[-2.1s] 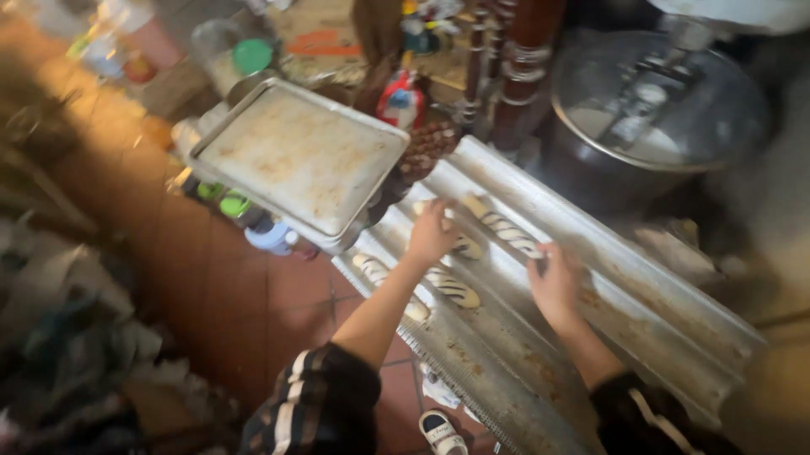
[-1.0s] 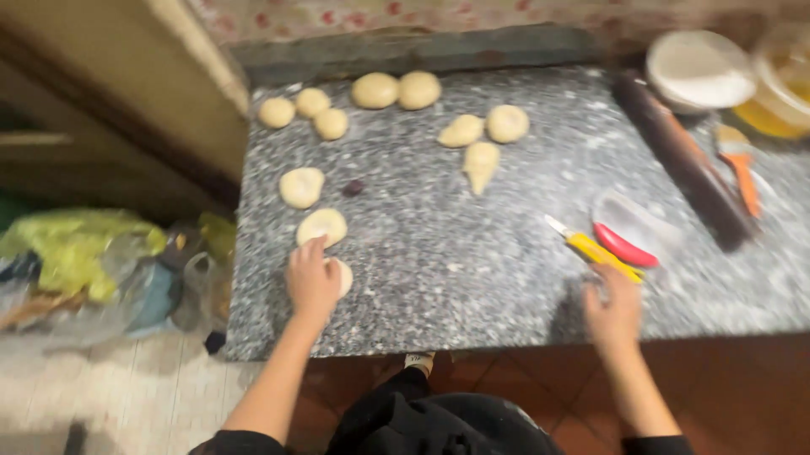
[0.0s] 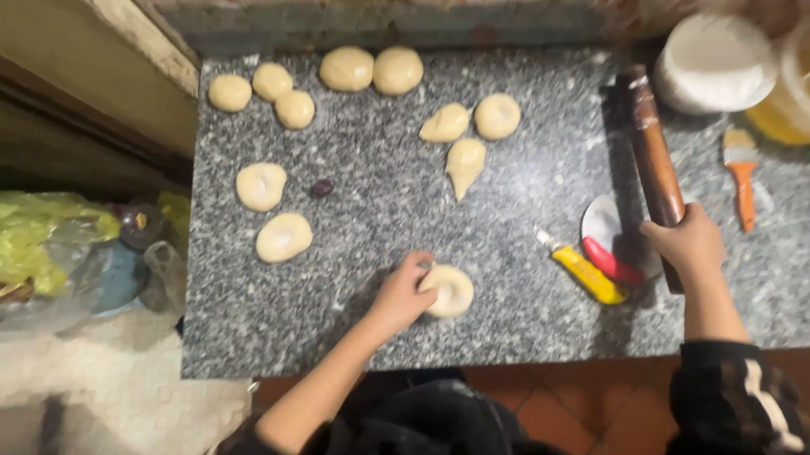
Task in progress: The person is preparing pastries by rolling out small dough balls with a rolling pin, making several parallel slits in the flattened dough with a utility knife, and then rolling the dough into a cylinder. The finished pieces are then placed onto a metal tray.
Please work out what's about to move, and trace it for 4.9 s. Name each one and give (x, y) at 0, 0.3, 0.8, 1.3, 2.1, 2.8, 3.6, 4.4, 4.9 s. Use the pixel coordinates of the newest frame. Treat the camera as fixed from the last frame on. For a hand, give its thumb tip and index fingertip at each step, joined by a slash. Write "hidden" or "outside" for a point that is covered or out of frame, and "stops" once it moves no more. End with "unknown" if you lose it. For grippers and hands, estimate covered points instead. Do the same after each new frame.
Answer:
dark wooden rolling pin: (658, 177) (505, 288) (446, 296) (450, 306) (457, 255) (448, 268) (541, 209) stops
yellow utility knife: (585, 272) (585, 272) (585, 272) (585, 272) (585, 272) (585, 272) (579, 255) (478, 288) (454, 276)
left hand: (427, 294)/(426, 255) (415, 282)/(436, 248) (401, 292)/(382, 245) (404, 301)/(386, 253) (420, 212)/(405, 175) (407, 266)/(421, 232) (430, 267)/(417, 233) stops
right hand: (643, 228)/(677, 225) (538, 325)/(544, 288) (476, 297)/(486, 247) (483, 304)/(505, 260) (498, 224)/(514, 193) (490, 328)/(508, 302) (576, 274)/(593, 250) (480, 310)/(475, 276) (462, 306)/(456, 272)

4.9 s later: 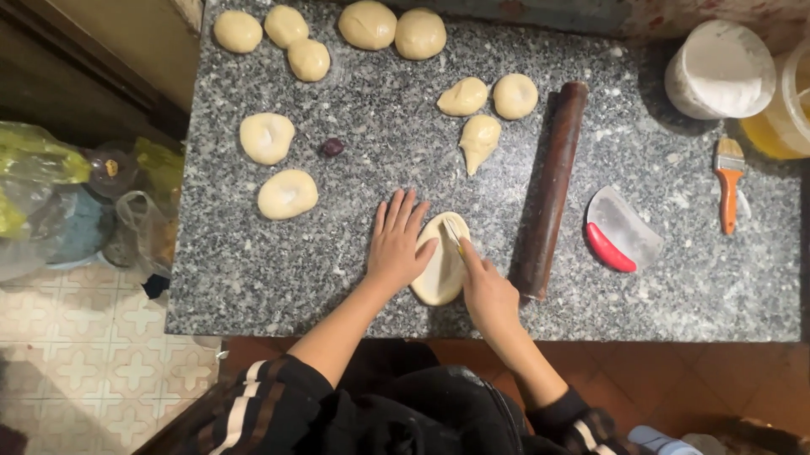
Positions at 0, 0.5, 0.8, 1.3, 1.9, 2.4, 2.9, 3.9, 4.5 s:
flattened pale dough piece: (440, 259) (441, 260) (442, 259) (439, 261) (438, 259) (440, 271) (437, 275) (451, 230) (434, 233)
yellow utility knife: (461, 249) (469, 290) (451, 266) (470, 317) (436, 293) (579, 290) (572, 271) stops
left hand: (437, 240)/(426, 204) (430, 234)/(424, 203) (421, 229)/(422, 201) (412, 225)/(413, 197) (411, 225)/(413, 199) (458, 234)/(468, 218) (442, 264)/(458, 236) (406, 233)/(420, 232) (432, 270)/(442, 244)
right hand: (468, 279)/(465, 245) (471, 309)/(470, 275) (458, 296)/(453, 262) (469, 331)/(467, 297) (443, 321)/(439, 287) (564, 305)/(591, 271) (451, 262)/(457, 249) (476, 266)/(472, 257) (446, 275)/(446, 247)

